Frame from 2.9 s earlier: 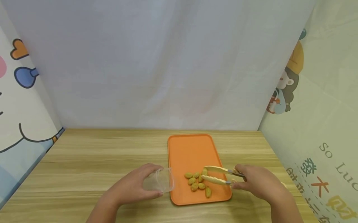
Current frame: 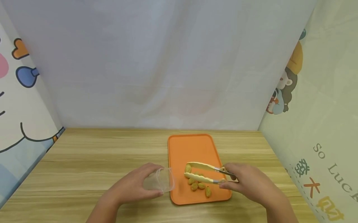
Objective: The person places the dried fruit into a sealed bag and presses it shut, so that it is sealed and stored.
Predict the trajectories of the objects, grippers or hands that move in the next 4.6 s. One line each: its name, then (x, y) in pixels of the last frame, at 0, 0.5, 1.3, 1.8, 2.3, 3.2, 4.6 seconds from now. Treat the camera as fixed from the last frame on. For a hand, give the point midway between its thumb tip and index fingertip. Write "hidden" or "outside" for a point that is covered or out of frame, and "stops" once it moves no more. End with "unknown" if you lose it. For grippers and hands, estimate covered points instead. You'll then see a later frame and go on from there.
yellow kitchen tongs: (214, 175) (208, 177) (203, 183) (202, 183) (204, 180) (218, 174) (235, 188)
clear zip bag: (157, 181) (158, 181) (160, 184) (160, 189) (160, 192) (149, 181) (146, 169)
yellow-green dried fruit: (188, 168) (181, 172) (176, 180) hidden hidden hidden hidden
left hand: (163, 176) (163, 176) (165, 180) (165, 180) (166, 189) (156, 169) (148, 160)
right hand: (219, 179) (213, 180) (207, 184) (205, 184) (208, 182) (222, 179) (235, 186)

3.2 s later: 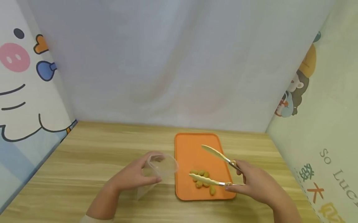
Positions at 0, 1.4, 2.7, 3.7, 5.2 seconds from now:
yellow kitchen tongs: (222, 172) (237, 186) (234, 187) (233, 187) (229, 181)
clear zip bag: (155, 173) (152, 162) (155, 164) (155, 165) (151, 161)
yellow-green dried fruit: (213, 190) (213, 190) (213, 190) (209, 184) (206, 172)
left hand: (162, 163) (154, 154) (157, 157) (158, 158) (154, 155)
right hand: (225, 177) (237, 185) (236, 186) (235, 188) (233, 182)

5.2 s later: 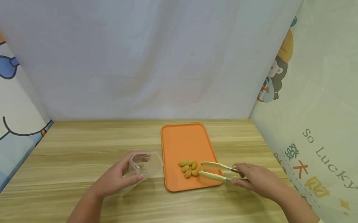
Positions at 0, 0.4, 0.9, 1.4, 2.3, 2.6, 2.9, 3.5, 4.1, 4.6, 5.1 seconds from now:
yellow kitchen tongs: (225, 173) (225, 172) (223, 171) (221, 170) (215, 169) (214, 169) (212, 169) (206, 168) (196, 164) (187, 160) (183, 159)
clear zip bag: (143, 168) (143, 169) (144, 169) (144, 169) (144, 170) (144, 169) (145, 170) (145, 169) (145, 166) (144, 161) (145, 161)
yellow-green dried fruit: (201, 168) (200, 167) (199, 164) (197, 163) (189, 162) (188, 161) (186, 161) (179, 161) (169, 158) (160, 154) (157, 155)
right hand: (229, 174) (228, 174) (228, 173) (226, 172) (219, 172) (218, 172) (216, 171) (209, 168) (200, 164) (191, 160) (188, 160)

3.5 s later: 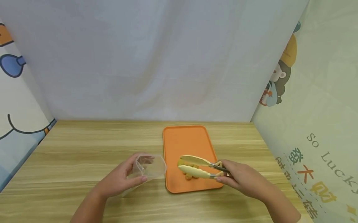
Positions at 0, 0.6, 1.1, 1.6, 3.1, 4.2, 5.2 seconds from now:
yellow kitchen tongs: (209, 170) (199, 166) (189, 161) (185, 161) (202, 158) (211, 165) (212, 171)
clear zip bag: (147, 170) (146, 166) (146, 162) (146, 162) (149, 164) (148, 159) (148, 158)
yellow-green dried fruit: (181, 162) (171, 159) (162, 155) (158, 156) hidden hidden hidden
left hand: (149, 162) (150, 160) (149, 156) (149, 156) (151, 159) (149, 154) (149, 154)
right hand: (212, 170) (202, 166) (194, 162) (190, 161) (204, 160) (215, 168) (215, 173)

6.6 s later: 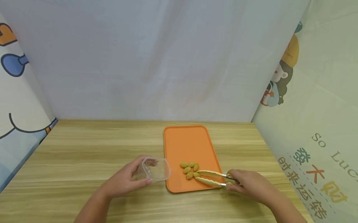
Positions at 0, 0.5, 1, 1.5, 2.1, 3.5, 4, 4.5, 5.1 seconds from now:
yellow kitchen tongs: (220, 180) (221, 179) (221, 178) (220, 175) (219, 173) (215, 171) (211, 170) (208, 169) (201, 168)
yellow-green dried fruit: (196, 175) (196, 174) (195, 171) (193, 168) (192, 165) (187, 164) (182, 164) (178, 163) (171, 165)
right hand: (224, 181) (224, 180) (224, 179) (223, 177) (221, 174) (216, 172) (213, 169) (210, 168) (204, 169)

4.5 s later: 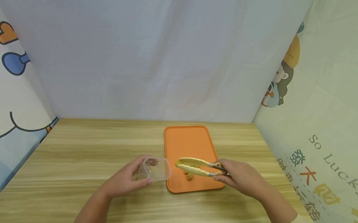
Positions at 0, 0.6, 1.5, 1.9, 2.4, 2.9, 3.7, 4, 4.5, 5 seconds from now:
yellow kitchen tongs: (207, 169) (200, 169) (192, 170) (190, 171) (188, 171) (196, 169) (213, 172) (218, 173) (222, 174) (224, 176)
yellow-green dried fruit: (178, 164) (171, 166) (161, 169) (159, 170) (157, 172) hidden hidden hidden hidden hidden
right hand: (209, 169) (204, 170) (196, 170) (194, 171) (193, 170) (199, 169) (214, 172) (219, 174) (223, 176) (224, 177)

